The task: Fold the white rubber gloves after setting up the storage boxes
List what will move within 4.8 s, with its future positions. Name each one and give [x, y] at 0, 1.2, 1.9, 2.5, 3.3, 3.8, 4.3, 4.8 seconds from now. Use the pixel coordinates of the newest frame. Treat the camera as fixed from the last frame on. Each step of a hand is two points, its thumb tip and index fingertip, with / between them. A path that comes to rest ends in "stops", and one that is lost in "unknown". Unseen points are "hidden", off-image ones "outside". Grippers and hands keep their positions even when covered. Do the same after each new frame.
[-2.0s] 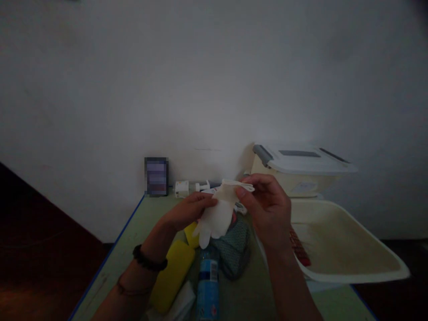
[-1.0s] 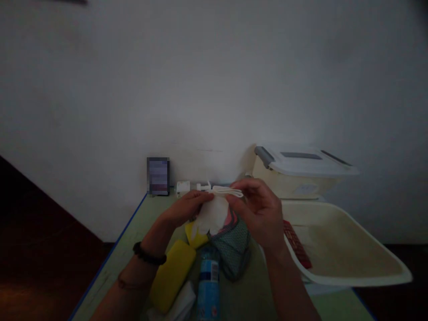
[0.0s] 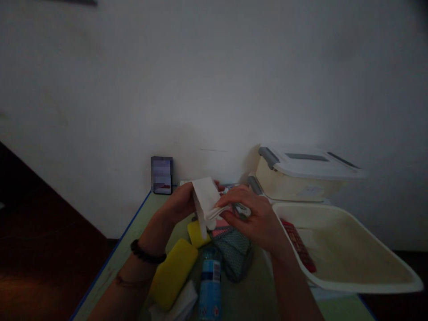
white rubber gloves: [207, 202] [200, 193] [202, 193] [213, 205] [224, 206] [222, 207] [218, 203] [220, 203]
left hand: [208, 183]/[218, 187] [194, 173]/[203, 164] [206, 184]/[209, 182] [215, 194]/[208, 188] [217, 190]/[211, 189] [211, 189]/[201, 185] [211, 186]/[202, 183] [212, 185]/[204, 182]
right hand: [221, 210]/[218, 209] [222, 215]/[216, 218] [224, 202]/[221, 196] [225, 196]/[224, 201] [234, 188]/[233, 198] [233, 192]/[229, 199] [230, 192]/[226, 192] [230, 193]/[227, 194]

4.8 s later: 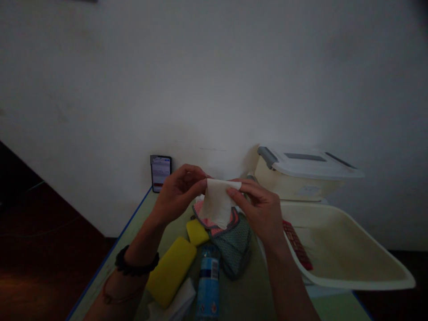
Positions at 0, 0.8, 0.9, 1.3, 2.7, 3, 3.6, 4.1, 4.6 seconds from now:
white rubber gloves: [218, 201] [217, 206] [216, 208] [214, 213] [216, 220] [215, 221] [216, 223] [215, 227] [215, 222]
left hand: [211, 183]/[203, 180] [214, 187]/[212, 185] [214, 190]/[213, 188] [216, 195]/[216, 194] [215, 200]/[215, 199] stops
right hand: [229, 191]/[225, 192] [232, 190]/[243, 190] [226, 194]/[236, 183] [222, 196]/[222, 192] [221, 201]/[220, 200] stops

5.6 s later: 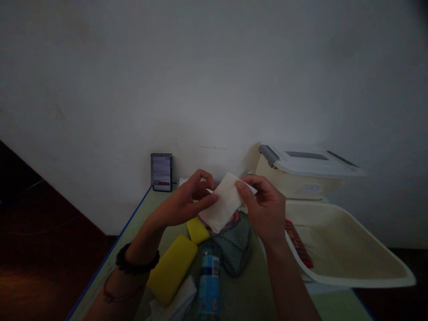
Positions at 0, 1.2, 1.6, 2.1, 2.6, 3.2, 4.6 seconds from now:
white rubber gloves: [225, 201] [223, 204] [223, 203] [220, 202] [213, 216] [212, 228] [219, 217]
left hand: [218, 197]/[212, 189] [216, 199]/[212, 200] [220, 201]/[213, 194] [223, 206]/[223, 210] [223, 223]/[223, 223] [221, 235]/[221, 235] [215, 226]/[220, 226]
right hand: [238, 183]/[238, 186] [235, 184]/[237, 176] [233, 186]/[233, 179] [228, 186]/[228, 181] [218, 190]/[219, 187] [215, 216]/[213, 227] [224, 213]/[219, 209]

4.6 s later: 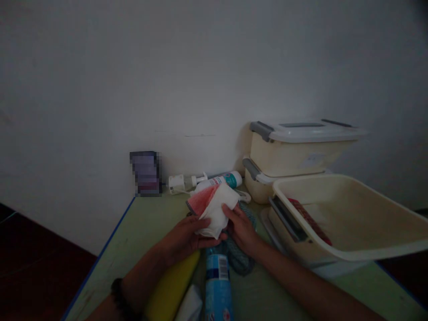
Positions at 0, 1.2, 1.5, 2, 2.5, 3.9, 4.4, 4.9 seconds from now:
white rubber gloves: [217, 210] [222, 213] [221, 212] [222, 212] [222, 215] [217, 214] [211, 219] [212, 215]
left hand: [214, 221]/[220, 220] [219, 225]/[220, 219] [215, 214]/[217, 223] [218, 219]/[218, 218] [219, 218]/[209, 219] [215, 220]/[216, 231] [217, 230]/[218, 235] [213, 233]/[217, 226]
right hand: [222, 204]/[216, 201] [220, 206]/[218, 201] [218, 209]/[219, 202] [216, 213]/[217, 204] [216, 212]/[215, 207] [216, 201]/[212, 208] [210, 209]/[205, 219] [211, 205]/[209, 208]

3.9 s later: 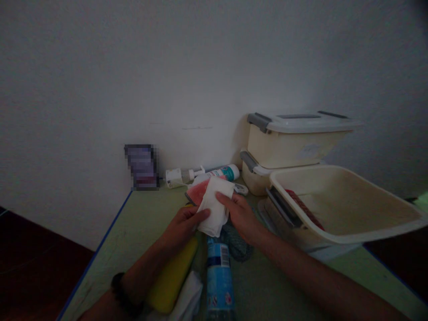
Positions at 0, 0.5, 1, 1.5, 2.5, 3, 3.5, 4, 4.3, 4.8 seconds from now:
white rubber gloves: [215, 206] [209, 210] [210, 206] [205, 211] [230, 157] [215, 176] [226, 177] [231, 173] [219, 175] [221, 174]
left hand: [213, 212]/[214, 222] [215, 220]/[216, 226] [211, 224]/[215, 218] [202, 226]/[210, 208] [203, 171]/[218, 164] [205, 175]/[209, 170] [215, 180]/[212, 169] [215, 168]/[207, 160] [205, 165]/[198, 167] [210, 167]/[200, 166]
right hand: [214, 193]/[210, 200] [208, 200]/[204, 211] [209, 197]/[207, 200] [214, 205]/[202, 195] [239, 133]/[222, 156] [227, 157]/[216, 165] [237, 139]/[240, 167] [242, 136]/[249, 164] [238, 158]/[232, 144] [238, 161]/[238, 153]

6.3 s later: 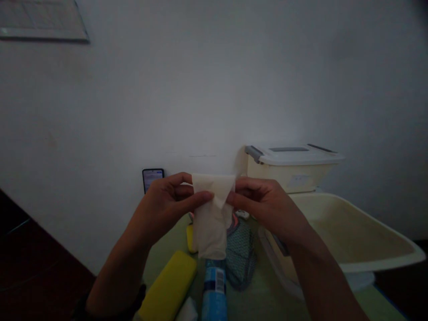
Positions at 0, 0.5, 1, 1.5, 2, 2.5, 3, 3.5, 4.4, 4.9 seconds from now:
white rubber gloves: [212, 213] [209, 215] [211, 220] [210, 214] [211, 211] [202, 208] [201, 207] [221, 205] [215, 209] [213, 209]
left hand: [214, 196]/[208, 190] [216, 194]/[214, 194] [218, 193]/[218, 189] [215, 190]/[209, 189] [215, 189]/[212, 188] [210, 179]/[207, 185] [205, 175]/[213, 173] [220, 191]/[226, 181] [217, 192]/[223, 184] [217, 190]/[221, 179]
right hand: [222, 199]/[224, 201] [218, 210]/[224, 204] [219, 205]/[226, 204] [224, 207]/[226, 214] [220, 212]/[225, 208] [220, 206]/[224, 205] [215, 209]/[216, 210] [225, 190]/[224, 198] [223, 206]/[228, 195] [221, 213]/[223, 203]

